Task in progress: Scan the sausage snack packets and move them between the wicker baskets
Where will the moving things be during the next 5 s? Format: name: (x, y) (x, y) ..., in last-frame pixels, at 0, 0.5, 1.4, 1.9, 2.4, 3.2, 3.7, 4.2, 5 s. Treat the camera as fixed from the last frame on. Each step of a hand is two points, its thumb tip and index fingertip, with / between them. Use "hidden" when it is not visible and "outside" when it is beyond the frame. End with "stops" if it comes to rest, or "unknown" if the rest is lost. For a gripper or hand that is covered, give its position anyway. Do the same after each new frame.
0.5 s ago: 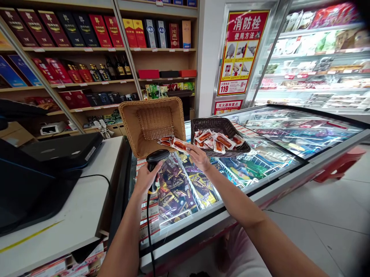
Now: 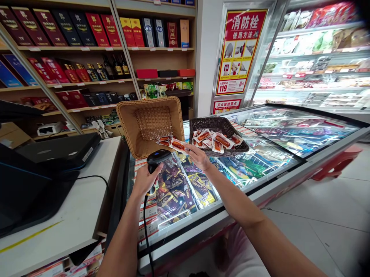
black barcode scanner: (157, 160) (144, 157) (131, 162) (132, 161) (133, 160) (151, 157) (160, 160) (147, 160) (128, 160)
sausage snack packet: (179, 145) (216, 127) hidden hidden hidden hidden hidden hidden hidden
sausage snack packet: hidden hidden hidden hidden (157, 144) (186, 150) (189, 148) (223, 129) hidden
left hand: (165, 167)/(156, 175) (152, 158)/(148, 166) (138, 160)/(140, 168) (140, 159)/(140, 168) (141, 159)/(142, 168) (158, 159)/(155, 168) (167, 164)/(161, 172) unknown
right hand: (184, 154)/(180, 150) (221, 133)/(216, 133) (157, 146)/(157, 144) (157, 145)/(160, 141) (158, 143)/(155, 137) (185, 151)/(189, 151) (189, 149)/(193, 150) (218, 131)/(224, 136) (162, 148)/(162, 148)

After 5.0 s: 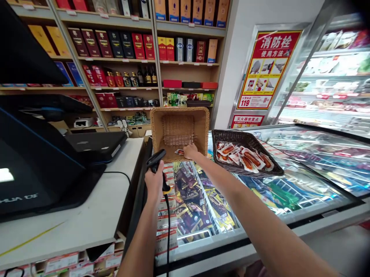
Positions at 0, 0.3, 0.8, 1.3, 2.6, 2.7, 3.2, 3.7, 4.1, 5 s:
black barcode scanner: (156, 161) (158, 161) (169, 161) (187, 165) (156, 159) (153, 158) (156, 161) (166, 161) (181, 162) (190, 165)
sausage snack packet: (180, 152) (177, 151) (206, 158) (217, 159) (258, 142) (258, 143) hidden hidden hidden hidden
sausage snack packet: hidden hidden hidden hidden (198, 150) (198, 150) (192, 151) (203, 154) (220, 155) (221, 155)
left hand: (164, 161)/(161, 168) (166, 161)/(163, 169) (178, 162)/(173, 170) (194, 174)/(186, 179) unknown
right hand: (183, 154)/(183, 153) (181, 153)/(177, 149) (203, 160)/(204, 155) (217, 162)/(215, 155) (257, 145)/(260, 140) (252, 141)/(254, 137) (188, 152)/(189, 151) (206, 155)/(203, 152) (220, 157)/(218, 154) (219, 156)/(218, 153)

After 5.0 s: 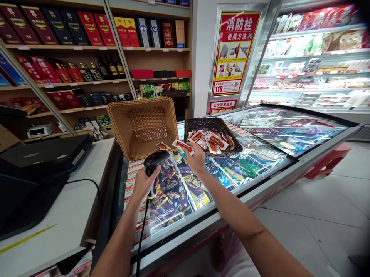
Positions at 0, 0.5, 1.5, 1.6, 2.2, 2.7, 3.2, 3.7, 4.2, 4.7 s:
black barcode scanner: (155, 161) (157, 162) (110, 163) (115, 164) (127, 163) (155, 162) (157, 161) (158, 161) (155, 161) (139, 163)
sausage snack packet: (163, 146) (163, 146) (163, 146) (162, 148) (171, 150) (181, 148) (182, 148) (182, 148) (201, 135) (220, 140)
left hand: (162, 166)/(157, 175) (163, 168)/(159, 179) (118, 161)/(119, 168) (123, 161)/(125, 169) (135, 161)/(136, 169) (162, 167)/(156, 176) (163, 168)/(157, 177) (164, 168)/(157, 177) (162, 166)/(155, 176) unknown
right hand: (185, 148)/(185, 145) (184, 149)/(182, 146) (170, 138)/(171, 137) (161, 148)/(164, 146) (172, 153)/(169, 147) (184, 152)/(181, 144) (184, 152)/(182, 144) (185, 151)/(183, 143) (203, 140)/(205, 133) (221, 139)/(223, 136)

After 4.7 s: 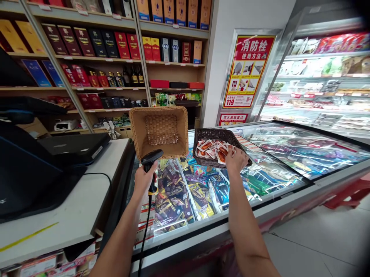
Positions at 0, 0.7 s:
black barcode scanner: (152, 162) (131, 161)
right hand: (231, 149)/(233, 147) (182, 138)/(185, 135)

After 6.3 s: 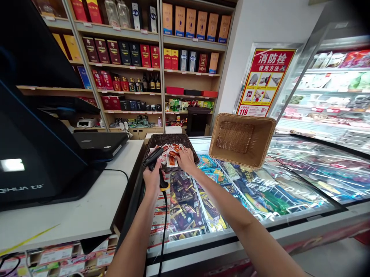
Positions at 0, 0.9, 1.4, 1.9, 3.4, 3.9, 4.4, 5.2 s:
black barcode scanner: (153, 160) (163, 160) (169, 159) (186, 166) (165, 158) (167, 159) (174, 161) (208, 156)
sausage snack packet: (174, 155) (188, 145) (217, 158) (214, 159) (238, 156) (238, 156) (238, 156) hidden
sausage snack packet: hidden hidden hidden hidden (185, 154) (184, 152) (196, 154) (232, 152)
right hand: (175, 157)/(175, 155) (189, 144)/(188, 141) (217, 157)/(216, 155) (213, 163)/(211, 157) (183, 157)/(187, 157) (186, 157)/(188, 150) (200, 158)/(197, 151) (231, 152)/(231, 154)

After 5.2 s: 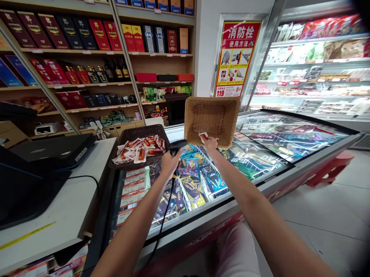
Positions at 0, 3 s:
black barcode scanner: (176, 147) (125, 159)
left hand: (183, 150)/(178, 156) (133, 162)/(130, 170)
right hand: (203, 138)/(204, 140) (157, 146)/(153, 142)

